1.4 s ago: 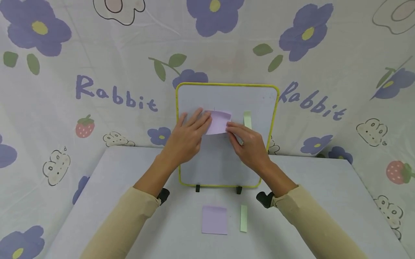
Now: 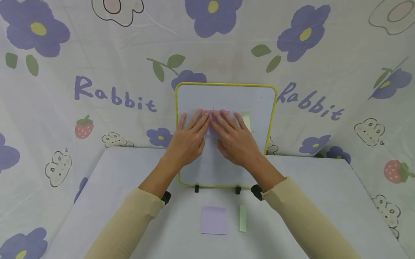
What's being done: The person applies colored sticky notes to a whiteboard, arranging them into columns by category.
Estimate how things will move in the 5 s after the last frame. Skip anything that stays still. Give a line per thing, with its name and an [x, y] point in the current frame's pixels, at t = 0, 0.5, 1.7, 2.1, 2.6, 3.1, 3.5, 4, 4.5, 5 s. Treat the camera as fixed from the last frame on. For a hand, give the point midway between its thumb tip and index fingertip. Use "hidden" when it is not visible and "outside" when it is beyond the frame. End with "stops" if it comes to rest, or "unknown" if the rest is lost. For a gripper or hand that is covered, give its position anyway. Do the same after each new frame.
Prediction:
right hand: [219, 130] [227, 130] [227, 152] [225, 182] [225, 212] [225, 219] [225, 219] [226, 216] [225, 214] [225, 209]

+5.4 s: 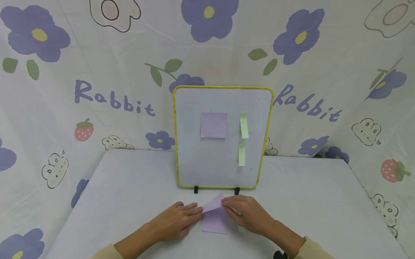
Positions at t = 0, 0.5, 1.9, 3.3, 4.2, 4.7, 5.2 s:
purple square sticky note: [213, 204] [215, 190] [212, 151] [212, 152] [212, 155] stops
left hand: [202, 210] [205, 212] [205, 215] [200, 155] [204, 156] stops
right hand: [225, 200] [227, 189] [224, 156] [224, 157] [222, 157] [212, 156] [216, 154]

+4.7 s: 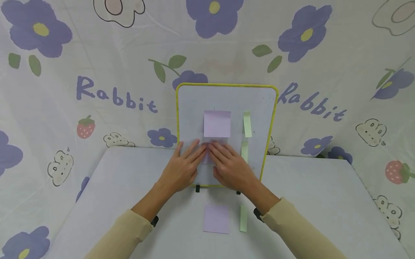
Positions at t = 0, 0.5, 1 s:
right hand: [215, 155] [219, 153] [230, 153]

